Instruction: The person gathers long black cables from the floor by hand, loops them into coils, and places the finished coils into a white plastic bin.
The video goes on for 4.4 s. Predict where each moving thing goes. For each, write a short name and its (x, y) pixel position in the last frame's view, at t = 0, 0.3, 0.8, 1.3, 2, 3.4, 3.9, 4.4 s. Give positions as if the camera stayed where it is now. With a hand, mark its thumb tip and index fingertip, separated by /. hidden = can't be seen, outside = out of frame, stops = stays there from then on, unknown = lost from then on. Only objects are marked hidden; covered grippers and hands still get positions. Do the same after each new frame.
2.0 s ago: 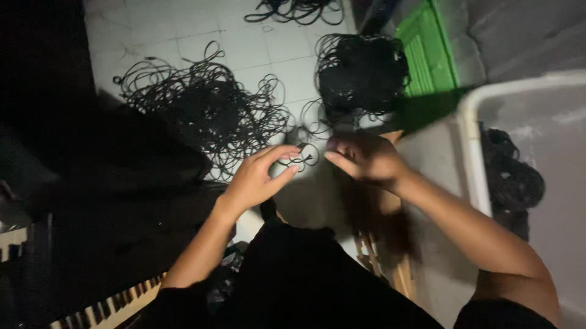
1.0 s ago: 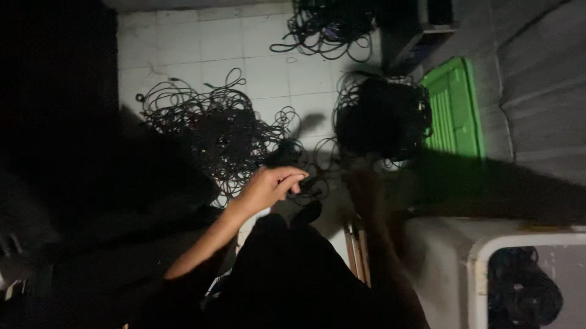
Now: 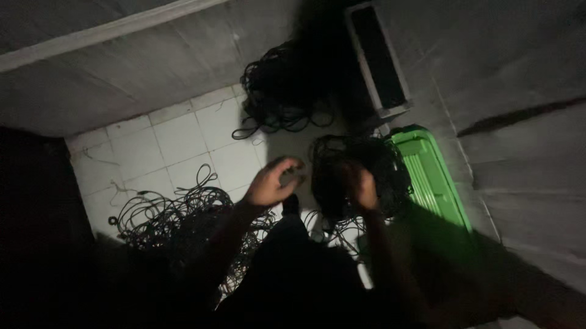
left hand: (299, 180)/(300, 163) (260, 123)/(253, 103) (184, 59)/(177, 49) (130, 92)/(121, 94) (34, 270)/(24, 280) (159, 266)/(164, 270) (203, 232)/(206, 237) (188, 239)/(194, 249)
right hand: (349, 174)/(344, 171) (328, 121)/(324, 117) (242, 43)/(243, 54) (144, 63)/(153, 72) (26, 196)/(24, 202) (125, 259)/(131, 256) unknown

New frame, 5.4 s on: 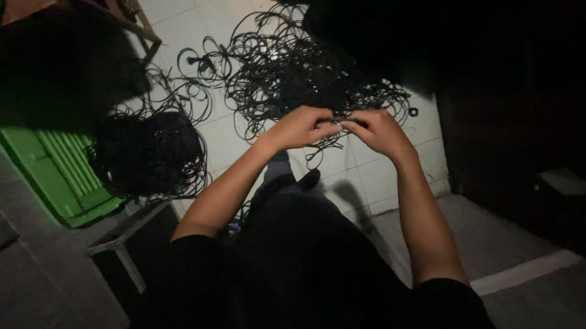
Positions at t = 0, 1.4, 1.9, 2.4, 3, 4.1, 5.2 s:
long black cable: (337, 120) (169, 122) (152, 56) (145, 36) (207, 30) (104, 27) (36, 21)
left hand: (335, 128)/(324, 126) (120, 133)/(119, 116) (118, 72)/(130, 86) (72, 86)/(80, 91) (169, 28)/(173, 42) outside/(17, 56) outside
right hand: (344, 125)/(354, 128) (208, 117)/(222, 114) (189, 61)/(200, 57) (250, 31)/(251, 29) (248, 40)/(249, 38) (208, 36)/(219, 37) (131, 25)/(145, 26)

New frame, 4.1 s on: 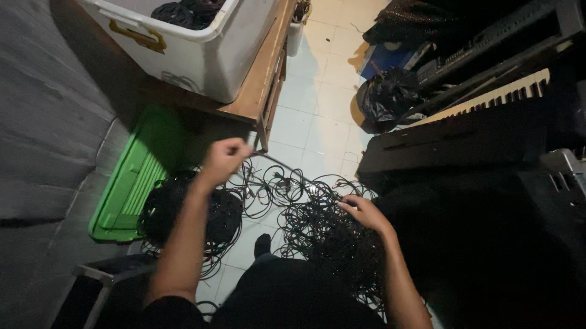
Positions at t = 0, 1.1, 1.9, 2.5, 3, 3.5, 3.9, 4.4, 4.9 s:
long black cable: (295, 171) (267, 149) (310, 142) (299, 156) (326, 160) (296, 149) (316, 157) (302, 143) (300, 144)
left hand: (255, 151)/(247, 161) (224, 123)/(223, 132) (300, 152)/(295, 120) (249, 126)/(250, 135) (325, 168)/(325, 163) (253, 120)/(251, 132) (314, 158)/(314, 145) (266, 122)/(264, 136) (306, 154)/(303, 136)
right hand: (340, 205)/(343, 208) (307, 177)/(311, 180) (323, 168)/(330, 168) (351, 190)/(351, 192) (327, 167)/(328, 163) (340, 183)/(341, 187) (316, 167)/(316, 164) (332, 175)/(334, 181) (322, 178)/(325, 180)

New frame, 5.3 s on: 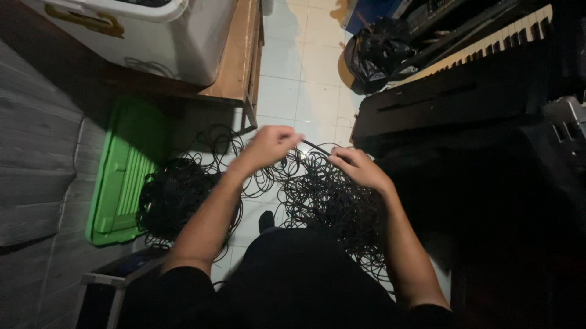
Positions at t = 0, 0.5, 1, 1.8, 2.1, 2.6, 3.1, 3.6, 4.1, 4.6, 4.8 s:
long black cable: (316, 147) (293, 118) (325, 151) (290, 132) (311, 157) (281, 152) (315, 172) (285, 164) (317, 179) (305, 173) (288, 159)
left hand: (299, 137)/(290, 147) (234, 114)/(227, 110) (327, 161)/(317, 164) (235, 137)/(229, 133) (306, 164)/(304, 152) (217, 129)/(216, 144) (293, 173)/(291, 157) (235, 146)/(238, 152) (277, 166)/(274, 150) (284, 162)/(274, 174) (242, 138)/(241, 150)
right hand: (330, 159)/(332, 162) (342, 171)/(349, 174) (326, 161)/(325, 159) (339, 165)/(340, 163) (314, 163)/(316, 158) (345, 182)/(348, 184) (320, 189)/(325, 185) (334, 193)/(337, 193) (327, 191)/(330, 187) (323, 186)/(326, 189) (333, 185)/(337, 188)

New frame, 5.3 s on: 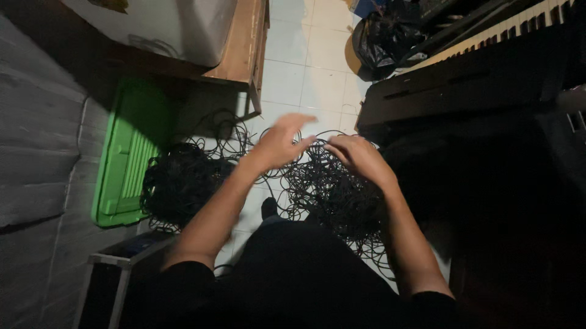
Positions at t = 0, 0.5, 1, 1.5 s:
long black cable: (320, 139) (298, 116) (329, 131) (308, 117)
left hand: (312, 138)/(310, 119) (258, 94)/(261, 104) (335, 137)/(325, 130) (263, 97)/(258, 99)
right hand: (328, 147)/(333, 146) (338, 143)/(340, 146) (328, 140)/(326, 138) (352, 143)/(355, 147)

